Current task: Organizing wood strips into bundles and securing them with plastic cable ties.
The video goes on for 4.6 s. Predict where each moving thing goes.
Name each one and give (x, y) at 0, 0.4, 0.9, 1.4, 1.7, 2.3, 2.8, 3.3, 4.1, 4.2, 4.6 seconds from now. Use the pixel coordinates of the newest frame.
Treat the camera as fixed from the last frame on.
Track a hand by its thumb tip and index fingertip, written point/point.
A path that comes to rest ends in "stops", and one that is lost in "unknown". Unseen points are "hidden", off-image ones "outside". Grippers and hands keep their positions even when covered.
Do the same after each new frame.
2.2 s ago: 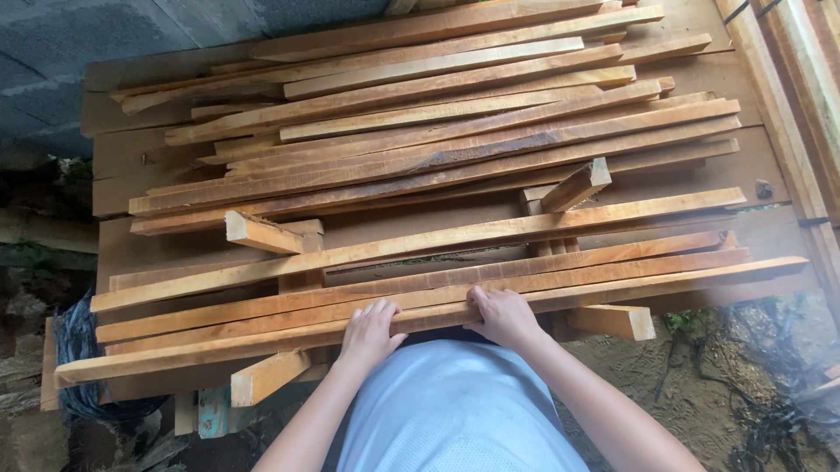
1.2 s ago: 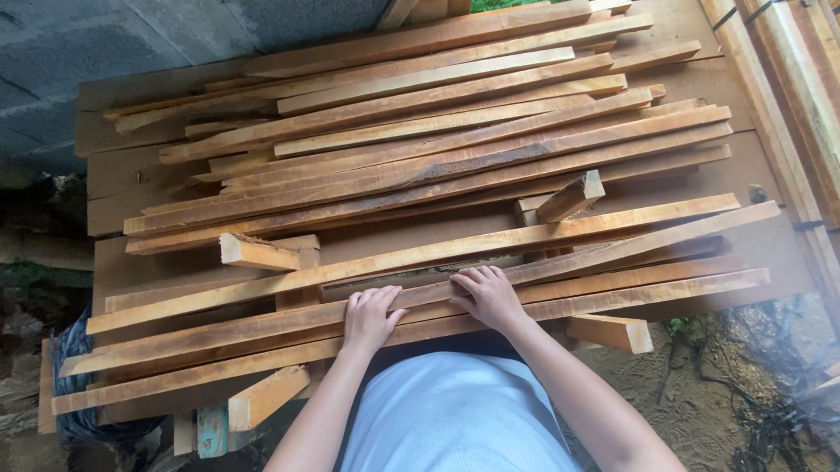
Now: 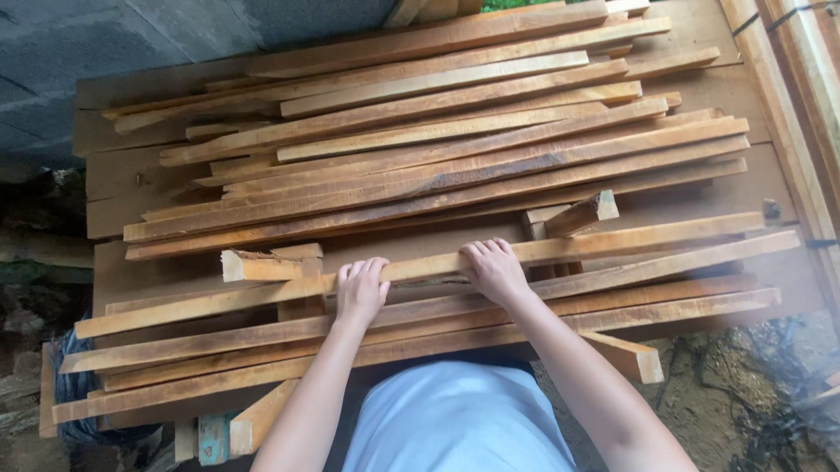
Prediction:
long pale yellow wood strip: (423, 266) (426, 312) (426, 323) (426, 350) stops
left hand: (387, 285)/(387, 264) (386, 328)/(390, 302) (394, 340)/(395, 314) (393, 365)/(391, 348) (406, 367)/(400, 341) (413, 368)/(405, 349) (414, 363)/(416, 340) (421, 368)/(414, 347) (418, 330)/(419, 304) stops
right hand: (466, 274)/(463, 251) (474, 318)/(470, 289) (474, 330)/(468, 304) (470, 346)/(477, 333) (464, 357)/(465, 331) (476, 358)/(477, 337) (464, 356)/(463, 333) (456, 364)/(459, 340) (452, 285)/(448, 265) (450, 283)/(447, 262) (437, 298)/(442, 270)

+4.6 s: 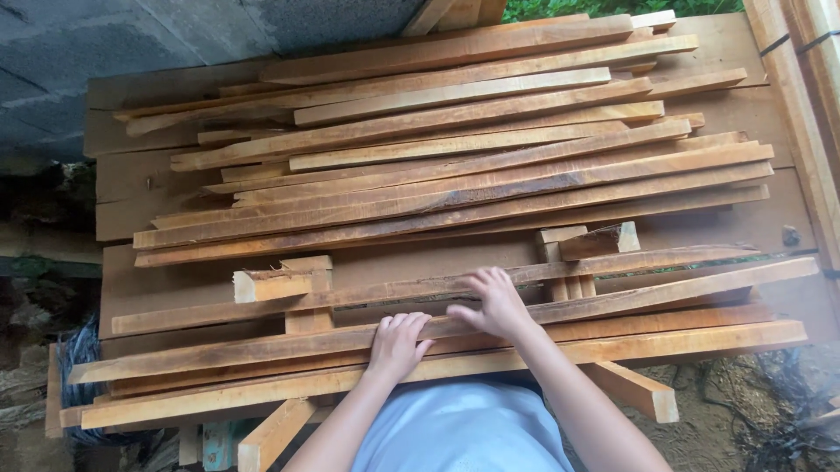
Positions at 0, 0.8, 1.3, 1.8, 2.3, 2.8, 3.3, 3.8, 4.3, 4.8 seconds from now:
long brown wood strip with knotted end: (442, 326) (433, 294) stops
dark brown tapered wood strip: (433, 287) (433, 287) (433, 287) (439, 315) (435, 326) (443, 349) (440, 349) (441, 358) (440, 352) (443, 348)
left hand: (429, 343)/(430, 318) (411, 309)/(412, 290) (415, 298)/(415, 284) (423, 314)/(416, 303) (420, 317)/(407, 301) (424, 349)/(415, 329) (424, 352)/(416, 333) (431, 368)/(417, 338) (429, 365)/(420, 344) (433, 369)/(424, 330)
right hand: (448, 313)/(454, 285) (457, 303)/(454, 283) (452, 296)/(451, 275) (457, 314)/(467, 294) (458, 317)/(462, 305) (462, 348)/(468, 321) (461, 348)/(466, 325) (453, 350)/(465, 331) (445, 357)/(453, 342) (451, 352)/(455, 331)

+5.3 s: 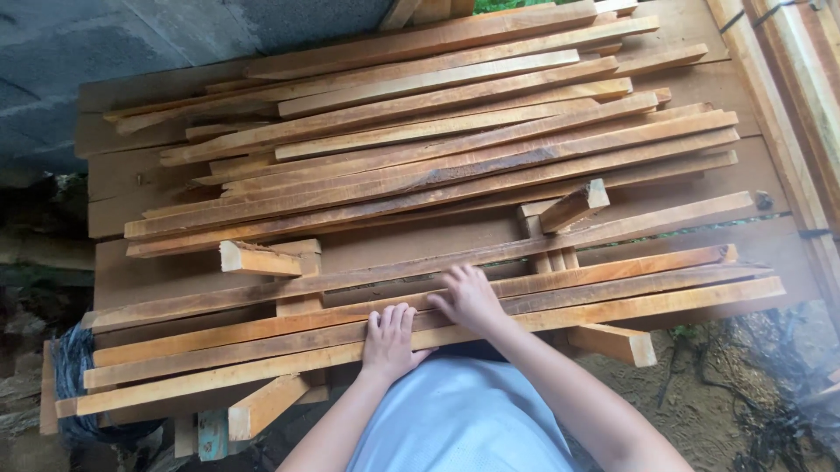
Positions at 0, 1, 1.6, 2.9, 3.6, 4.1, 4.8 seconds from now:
long brown wood strip with knotted end: (423, 265) (431, 298) (433, 299) (435, 297) (425, 298) stops
left hand: (429, 351)/(412, 312) (414, 313)/(405, 296) (427, 353)/(406, 294) (419, 350)/(406, 292) (408, 349)/(406, 289) (352, 355)/(376, 375) (330, 335)/(360, 331)
right hand: (431, 300)/(437, 282) (437, 306)/(439, 288) (414, 296)/(446, 299) (415, 317)/(445, 298) (449, 345)/(437, 285) (510, 334)/(502, 341) (529, 298)/(504, 308)

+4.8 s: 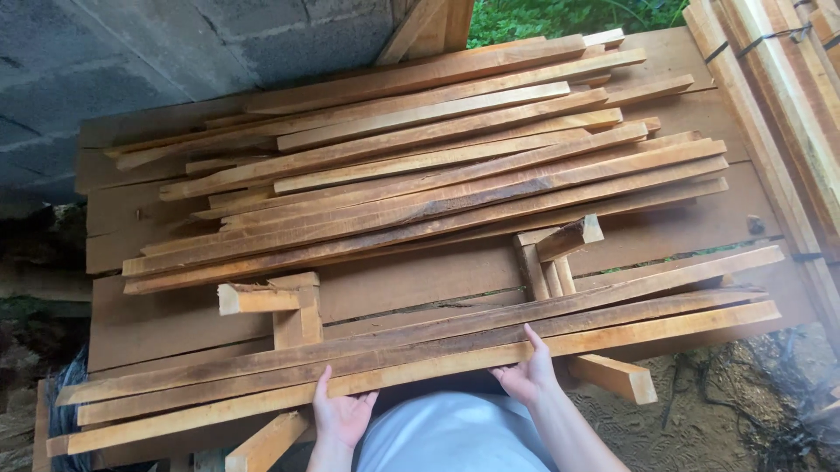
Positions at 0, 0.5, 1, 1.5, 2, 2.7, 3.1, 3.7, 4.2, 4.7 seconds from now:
long brown wood strip with knotted end: (423, 330) (422, 278) (415, 286) (408, 284) (417, 285) (433, 279) (469, 279) (480, 275) (490, 268) (490, 276)
long pale yellow wood strip: (425, 368) (423, 313) (417, 319) (407, 318) (422, 316) (425, 318) (477, 311) (473, 315) (481, 311) (480, 316)
dark brown tapered wood strip: (423, 350) (423, 295) (416, 302) (408, 301) (425, 301) (430, 298) (485, 294) (481, 293) (484, 291) (499, 291)
left hand: (327, 369)/(357, 363) (350, 313)/(355, 334) (430, 332)/(397, 282) (429, 330)/(398, 279) (540, 317)/(528, 281) (571, 294)/(543, 275) (685, 282)/(648, 230) (664, 300)/(659, 239) (673, 293)/(674, 238) (685, 264)/(657, 230)
right hand: (527, 327)/(502, 336) (523, 270)/(501, 294) (468, 330)/(473, 272) (466, 325)/(475, 269) (640, 275)/(637, 257) (689, 272)/(693, 261) (714, 242)/(686, 250) (693, 251)/(671, 267) (692, 251)/(677, 268) (726, 259)/(718, 259)

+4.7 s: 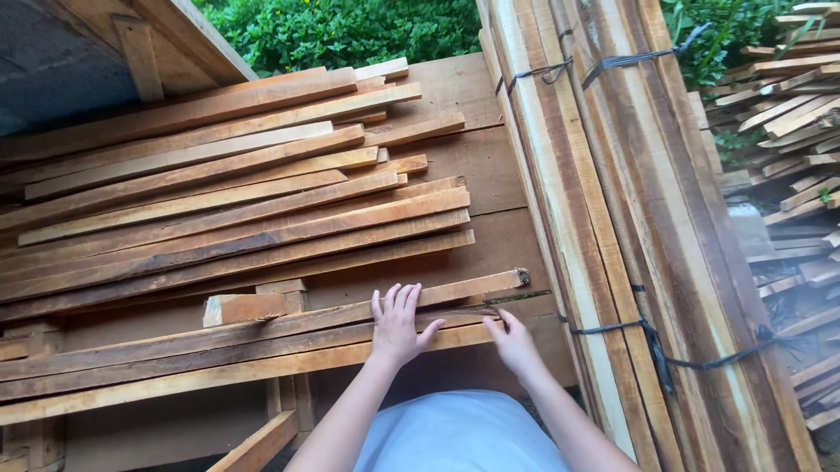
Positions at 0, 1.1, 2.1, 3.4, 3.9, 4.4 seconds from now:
long brown wood strip with knotted end: (203, 340) (204, 345) (146, 353) (145, 347) (154, 345) (164, 344)
long pale yellow wood strip: (190, 380) (169, 383) stops
dark brown tapered wood strip: (194, 359) (167, 364) stops
left hand: (440, 324)/(419, 287) (432, 332)/(417, 293) (408, 323)/(394, 300) (402, 321)/(389, 298) (410, 293)/(398, 298) (425, 299)/(421, 300)
right hand: (485, 320)/(498, 314) (514, 280)/(521, 275) (481, 276)/(480, 280) (468, 276)/(466, 292) (456, 277)/(458, 292) (465, 270)/(463, 298)

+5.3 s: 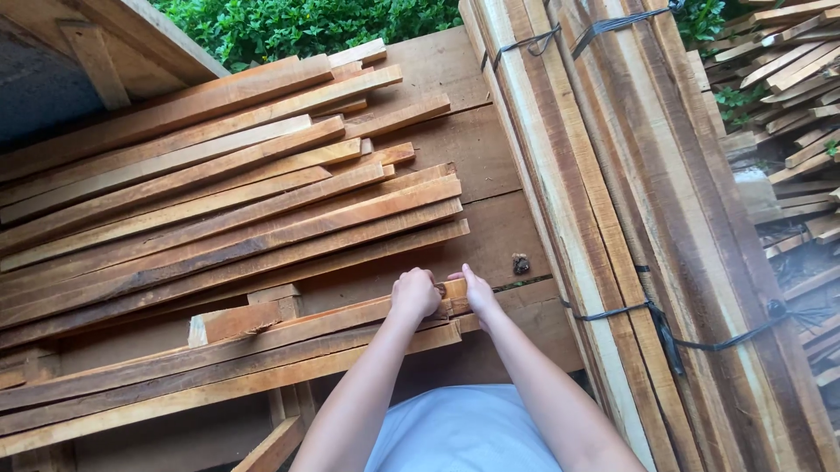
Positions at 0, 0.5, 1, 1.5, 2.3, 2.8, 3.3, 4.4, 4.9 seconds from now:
left hand: (434, 293)/(432, 291) (464, 271)/(461, 282) (436, 329)/(414, 291) (448, 360)/(416, 303) (444, 365)/(425, 303) (434, 362)/(425, 305) (435, 356)/(433, 323) (440, 353)/(429, 332) (437, 327)/(428, 290)
right hand: (465, 265)/(449, 277) (464, 259)/(447, 271) (457, 307)/(455, 304) (453, 314)/(450, 310) (471, 278)/(467, 276) (465, 349)/(466, 328) (492, 333)/(482, 313) (460, 287)/(457, 274) (471, 277)/(453, 277)

